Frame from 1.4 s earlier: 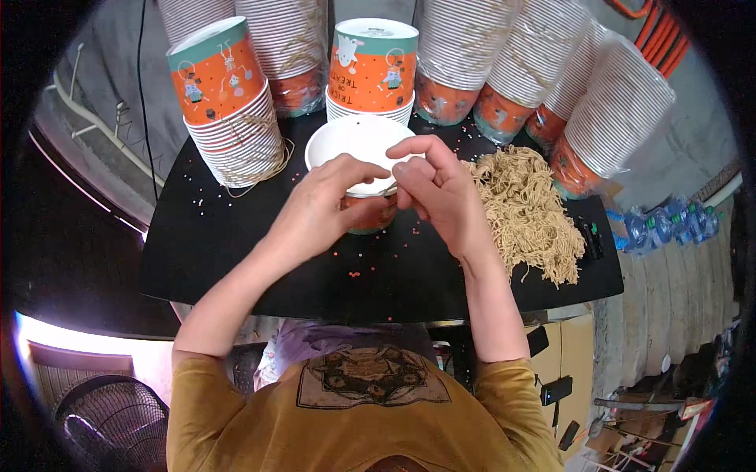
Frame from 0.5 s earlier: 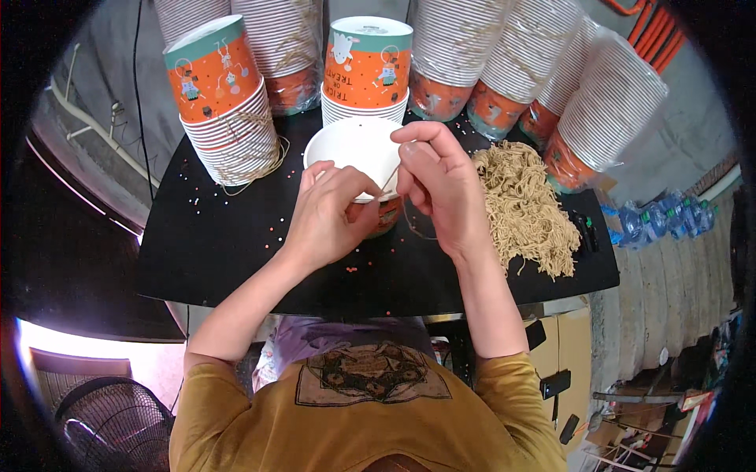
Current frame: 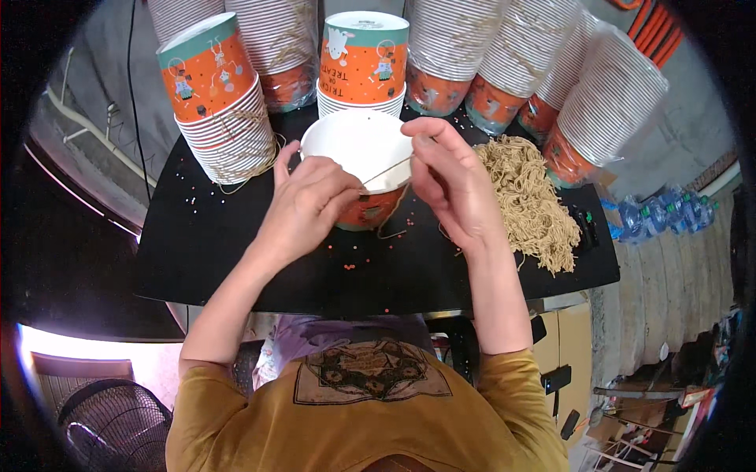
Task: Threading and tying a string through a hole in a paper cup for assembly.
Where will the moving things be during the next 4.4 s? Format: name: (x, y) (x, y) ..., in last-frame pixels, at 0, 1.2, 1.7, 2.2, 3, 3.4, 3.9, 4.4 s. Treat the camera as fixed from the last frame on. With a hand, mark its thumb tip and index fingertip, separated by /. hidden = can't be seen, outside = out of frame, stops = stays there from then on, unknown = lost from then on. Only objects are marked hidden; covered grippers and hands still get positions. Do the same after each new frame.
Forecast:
orange Halloween paper cup: (357, 169) (333, 173) (324, 170) stops
tan twine string: (390, 169) (389, 148) (341, 155) (383, 183) (384, 167) (361, 157) stops
left hand: (350, 194)/(349, 189) (308, 141)/(312, 121) (353, 195)/(361, 175) (371, 187)/(367, 178) (365, 172)/(372, 159) (351, 175)/(351, 171) (350, 177)/(354, 171) (358, 173)/(363, 173)
right hand: (420, 141)/(407, 131) (504, 149)/(495, 145) (390, 196)/(391, 190) (403, 186)/(403, 178) (399, 175)/(403, 178) (386, 190)/(394, 189) (383, 184)/(393, 186) (376, 182)/(386, 182)

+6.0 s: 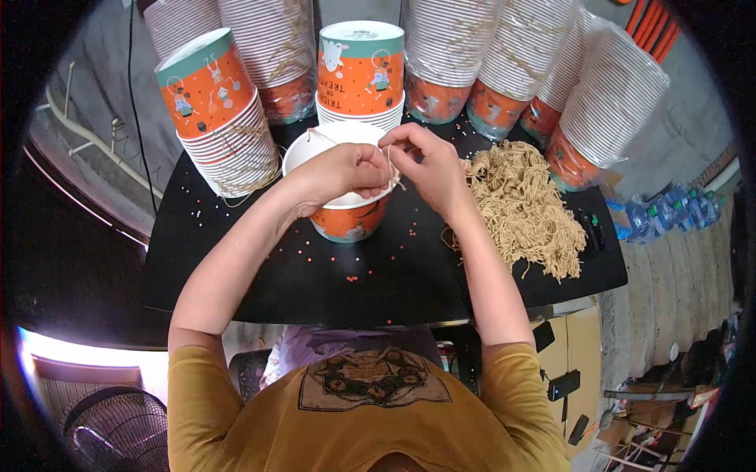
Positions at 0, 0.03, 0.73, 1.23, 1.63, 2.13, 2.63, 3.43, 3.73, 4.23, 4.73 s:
orange Halloween paper cup: (344, 183) (344, 183) (349, 182) (350, 183) (352, 185) (354, 184) (362, 180) stops
tan twine string: (389, 160) (389, 160) (400, 182) (401, 181) (383, 187) (394, 180) stops
right hand: (394, 151)/(392, 141) (393, 151)/(391, 141) (430, 150)/(429, 139) (410, 184)/(414, 188) (391, 196)/(397, 191) (406, 188)/(408, 184) (403, 187)/(411, 189) (403, 186)/(406, 186) stops

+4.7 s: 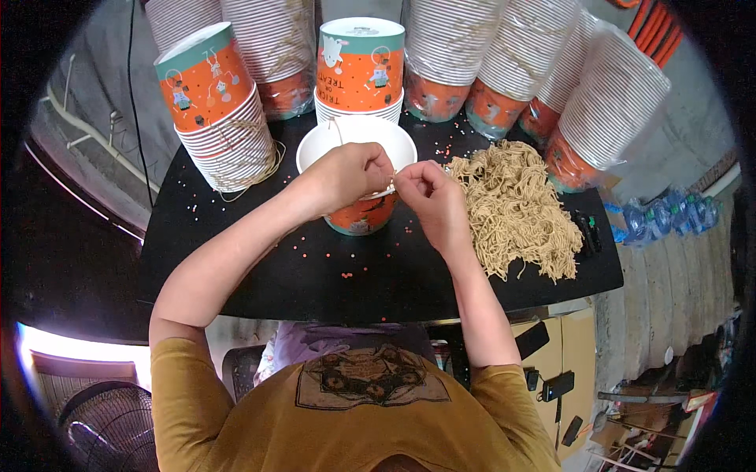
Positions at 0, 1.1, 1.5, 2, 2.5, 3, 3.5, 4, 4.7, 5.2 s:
left hand: (387, 184)/(383, 181) (388, 183)/(384, 179) (388, 184)/(383, 186) (386, 183)/(382, 181) (387, 186)/(389, 181) (385, 172)/(379, 172) (390, 177)/(381, 171) (385, 179)/(386, 162) (387, 179)/(382, 174) (387, 176)/(384, 178)

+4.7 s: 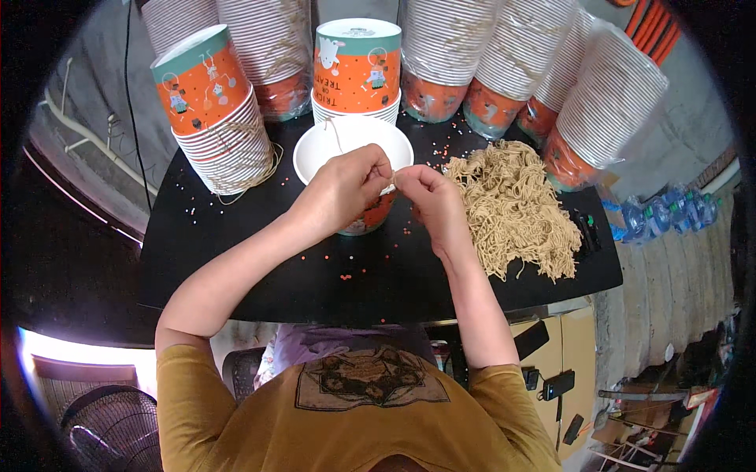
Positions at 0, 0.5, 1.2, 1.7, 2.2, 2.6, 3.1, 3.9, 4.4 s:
left hand: (385, 181)/(380, 175) (385, 177)/(382, 180) (392, 171)/(390, 173) (392, 168)/(389, 171) (391, 169)/(390, 168) (390, 167)/(389, 166) (394, 164)/(390, 167) (390, 169)/(389, 166) (394, 180)/(387, 173)

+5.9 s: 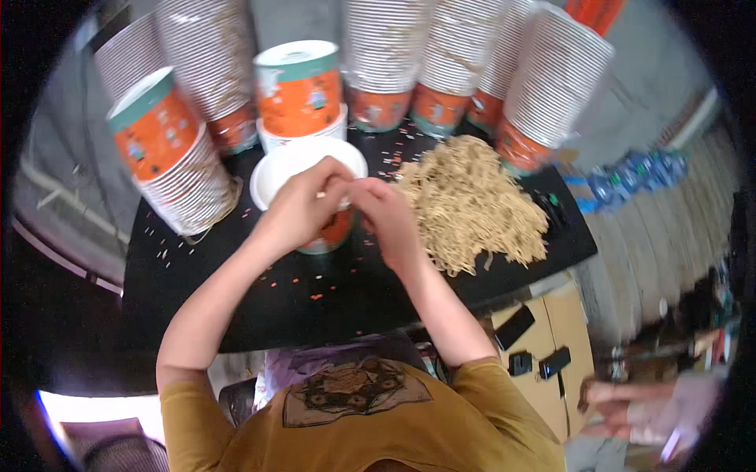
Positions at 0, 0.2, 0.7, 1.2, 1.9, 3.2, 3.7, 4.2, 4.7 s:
orange Halloween paper cup: (312, 192) (315, 193) (314, 193) (310, 195) (307, 193) (302, 200) (311, 199) (301, 234) (170, 61)
tan twine string: (347, 197) (335, 198) (332, 196) (338, 192) (297, 161) (333, 174) (367, 165) (351, 140) hidden
left hand: (346, 189)/(343, 184) (333, 187)/(332, 186) (328, 183)/(326, 186) (337, 179)/(329, 180) (339, 200)/(335, 196) (326, 214)/(323, 212) (289, 228)/(282, 215) (240, 222)/(248, 213) (113, 91)/(128, 80)
right hand: (353, 189)/(345, 190) (345, 192)/(338, 196) (342, 196)/(339, 198) (344, 196)/(343, 199) (350, 197)/(340, 203) (366, 170)/(362, 168) (399, 166)/(396, 170) (404, 142)/(388, 128) (221, 76)/(234, 55)

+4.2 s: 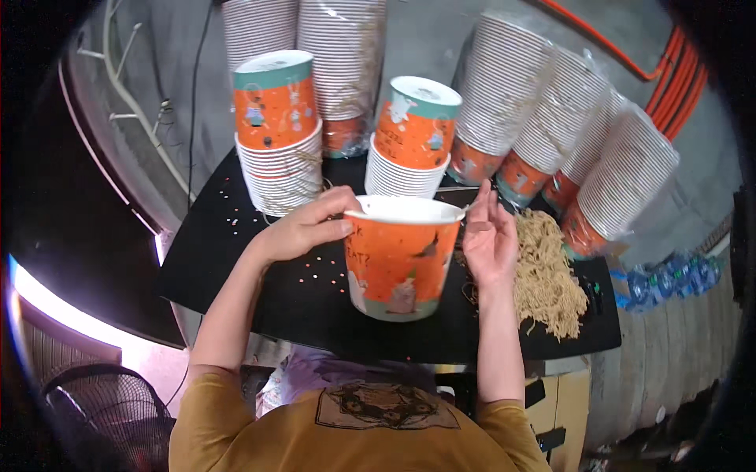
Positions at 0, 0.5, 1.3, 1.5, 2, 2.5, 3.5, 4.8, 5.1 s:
orange Halloween paper cup: (402, 256) (333, 51) (271, 90) (277, 97) stops
orange Halloween paper cup: (417, 123) (417, 123) (417, 123) (417, 123) (413, 121) (416, 115) (381, 214) (381, 222) (384, 224)
left hand: (352, 225)/(357, 220) (261, 47)/(277, 46) (225, 103)/(240, 106) (232, 116)/(249, 118) (217, 167)/(228, 158) (216, 179)/(225, 168) (350, 234)/(352, 221) (354, 260)/(371, 238) (344, 254)/(357, 229)
right hand: (502, 206)/(491, 189) (380, 90)/(385, 73) (314, 75)/(308, 77) (317, 91)/(313, 89) (399, 91)/(428, 69) (403, 85)/(418, 77) (428, 276)/(446, 243) (652, 124)/(639, 122) (688, 95)/(657, 83)

